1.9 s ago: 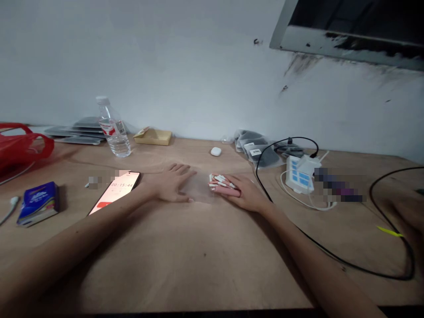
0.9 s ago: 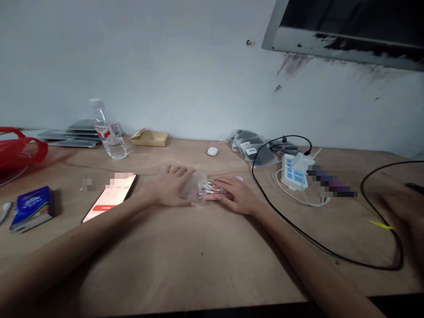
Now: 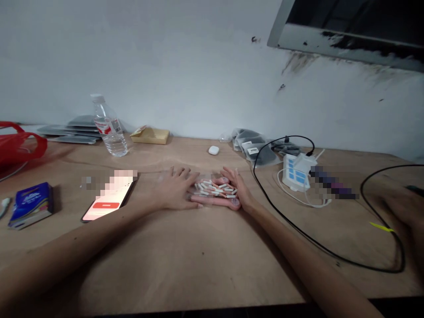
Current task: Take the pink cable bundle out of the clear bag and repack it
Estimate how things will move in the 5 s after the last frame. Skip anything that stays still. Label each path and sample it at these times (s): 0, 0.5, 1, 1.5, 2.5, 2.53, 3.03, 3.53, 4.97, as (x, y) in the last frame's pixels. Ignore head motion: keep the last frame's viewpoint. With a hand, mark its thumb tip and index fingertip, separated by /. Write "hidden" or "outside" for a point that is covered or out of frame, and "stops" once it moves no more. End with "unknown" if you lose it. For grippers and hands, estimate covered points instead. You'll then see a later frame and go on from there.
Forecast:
pink and white cable bundle: (215, 191) (213, 189) (210, 188) (208, 189) (198, 188) (198, 188) (197, 190) (197, 190) (193, 187)
left hand: (200, 207)/(200, 176) (196, 202)/(196, 175) (196, 203)/(197, 175) (192, 204)/(197, 176) (200, 205)/(197, 177) (200, 205)/(198, 178) (204, 207)/(200, 179) (203, 207)/(201, 178) (199, 191)/(196, 178)
right hand: (234, 171)/(221, 164) (230, 206)/(218, 177) (220, 196)/(214, 175) (220, 209)/(214, 179) (217, 190)/(210, 186) (216, 190)/(209, 186) (214, 198)/(203, 192) (219, 190)/(216, 178) unknown

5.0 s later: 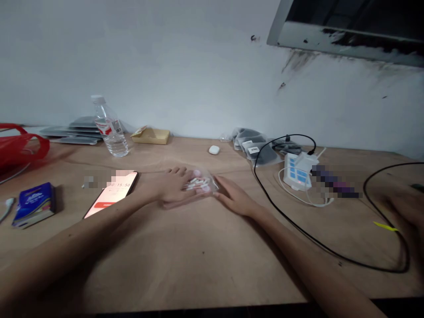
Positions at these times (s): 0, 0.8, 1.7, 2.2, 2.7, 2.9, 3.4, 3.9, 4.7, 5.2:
pink and white cable bundle: (193, 187) (207, 189) (206, 190) (202, 186) (204, 188) (204, 189) (204, 188) (203, 189) (205, 189) (192, 194)
clear plastic bag: (191, 187) (207, 191) (207, 191) (203, 188) (204, 189) (204, 190) (205, 189) (204, 190) (205, 190) (192, 193)
left hand: (199, 191)/(196, 178) (194, 184)/(190, 174) (195, 191)/(191, 177) (188, 186)/(190, 179) (193, 190)/(189, 175) (193, 190)/(189, 177) (193, 192)/(190, 179) (193, 191)/(190, 180) (193, 190)/(191, 178) (181, 175)/(185, 168)

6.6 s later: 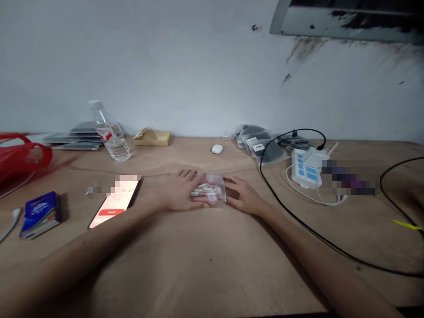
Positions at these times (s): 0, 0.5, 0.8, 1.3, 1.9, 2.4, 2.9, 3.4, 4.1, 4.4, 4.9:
pink and white cable bundle: (202, 192) (202, 193) (205, 193) (218, 191) (217, 190) (222, 187) (236, 180) (222, 197) (211, 191) (214, 192) (211, 176)
clear plastic bag: (200, 191) (200, 193) (199, 193) (199, 193) (197, 192) (199, 189) (193, 174) (188, 162) (178, 160) stops
left hand: (208, 206)/(207, 180) (209, 208)/(210, 181) (209, 209)/(209, 180) (208, 208)/(208, 179) (205, 209)/(204, 178) (205, 206)/(202, 175) (191, 184)/(184, 169) (190, 175)/(190, 166) (207, 205)/(208, 186) (213, 204)/(209, 182) (207, 192)/(209, 180)
right hand: (222, 196)/(214, 184) (219, 193)/(213, 189) (225, 189)/(219, 191) (241, 186)/(233, 175) (231, 198)/(221, 180) (225, 199)/(220, 179) (239, 188)/(239, 176) (228, 208)/(222, 188) (215, 182)/(209, 178) (222, 176)/(212, 179) (234, 157)/(210, 162)

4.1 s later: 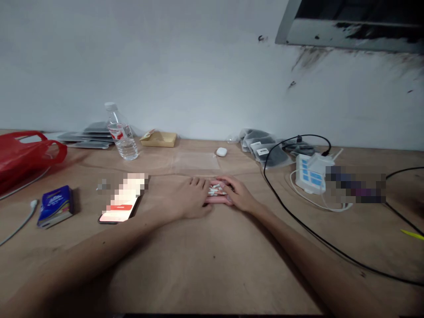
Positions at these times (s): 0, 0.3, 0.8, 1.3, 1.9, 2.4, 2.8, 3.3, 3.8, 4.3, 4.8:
pink and white cable bundle: (215, 192) (218, 193) (216, 177) (210, 183) (208, 185) stops
left hand: (211, 205)/(212, 187) (217, 204)/(214, 183) (211, 192)/(213, 180) (219, 192)/(225, 193) (221, 196)/(220, 196) (219, 193)/(220, 193) (218, 194)/(222, 195) (217, 196)/(224, 196) (219, 197)/(223, 197) stops
right hand: (219, 183)/(214, 179) (226, 177)/(216, 180) (239, 159)/(215, 163) (220, 150)/(194, 153) (210, 163)/(198, 152) (208, 150)/(192, 156) (214, 146)/(196, 150) (212, 145)/(193, 153) (212, 143)/(191, 155) (213, 143)/(191, 155) (213, 144)/(193, 153)

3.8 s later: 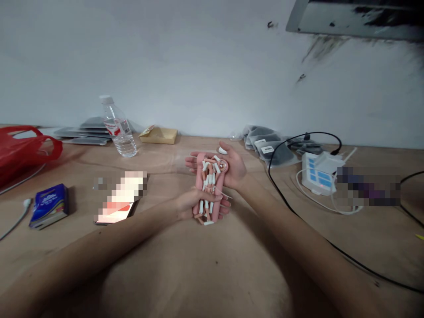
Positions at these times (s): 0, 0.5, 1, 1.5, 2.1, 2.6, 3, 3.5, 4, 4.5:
pink and white cable bundle: (209, 187) (209, 187) (209, 186) (212, 179) (213, 191) (213, 191) (217, 195) (217, 194) (216, 195) (223, 195)
clear plastic bag: (187, 158) (187, 158) (187, 158) (187, 158) (187, 158) (187, 158) (187, 158) (187, 158) (187, 158) (197, 160)
left hand: (222, 199)/(226, 198) (221, 199)/(227, 199) (219, 199)/(224, 197) (210, 197)/(205, 178) (215, 203)/(214, 180) (211, 203)/(215, 183) (212, 203)/(217, 186) (215, 206)/(213, 185) (214, 200)/(209, 175) (202, 184)/(196, 168)
right hand: (215, 141)/(193, 154) (217, 140)/(193, 154) (216, 141)/(196, 151) (238, 177)/(227, 172) (222, 199)/(216, 177) (223, 196)/(218, 176) (229, 196)/(221, 177) (229, 196)/(223, 176) (222, 207)/(212, 184) (231, 205)/(221, 185)

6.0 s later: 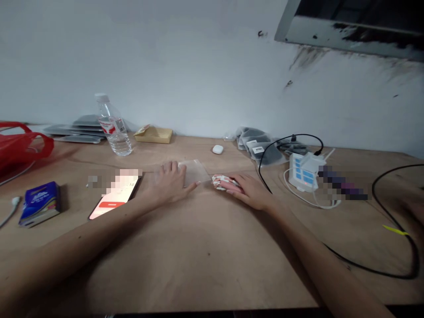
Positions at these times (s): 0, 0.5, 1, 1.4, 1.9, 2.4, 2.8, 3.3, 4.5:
pink and white cable bundle: (229, 185) (230, 182) (229, 183) (229, 184) (227, 189) (222, 191) (222, 189) (216, 192) (212, 190)
clear plastic bag: (185, 174) (194, 181) (194, 180) (194, 179) (195, 180) (198, 186) (198, 181) (197, 184) (200, 186)
left hand: (199, 183)/(184, 171) (200, 192)/(197, 171) (201, 197)/(198, 172) (200, 195)/(199, 171) (200, 196)/(197, 168) (205, 204)/(204, 175) (204, 197)/(199, 170) (205, 203)/(205, 175) (204, 204)/(203, 175)
right hand: (227, 190)/(224, 179) (230, 182)/(226, 177) (229, 187)/(224, 176) (226, 191)/(218, 174) (232, 183)/(225, 173) (229, 177)/(224, 173) (237, 171)/(229, 172) (233, 177)/(224, 168) (224, 201)/(220, 176)

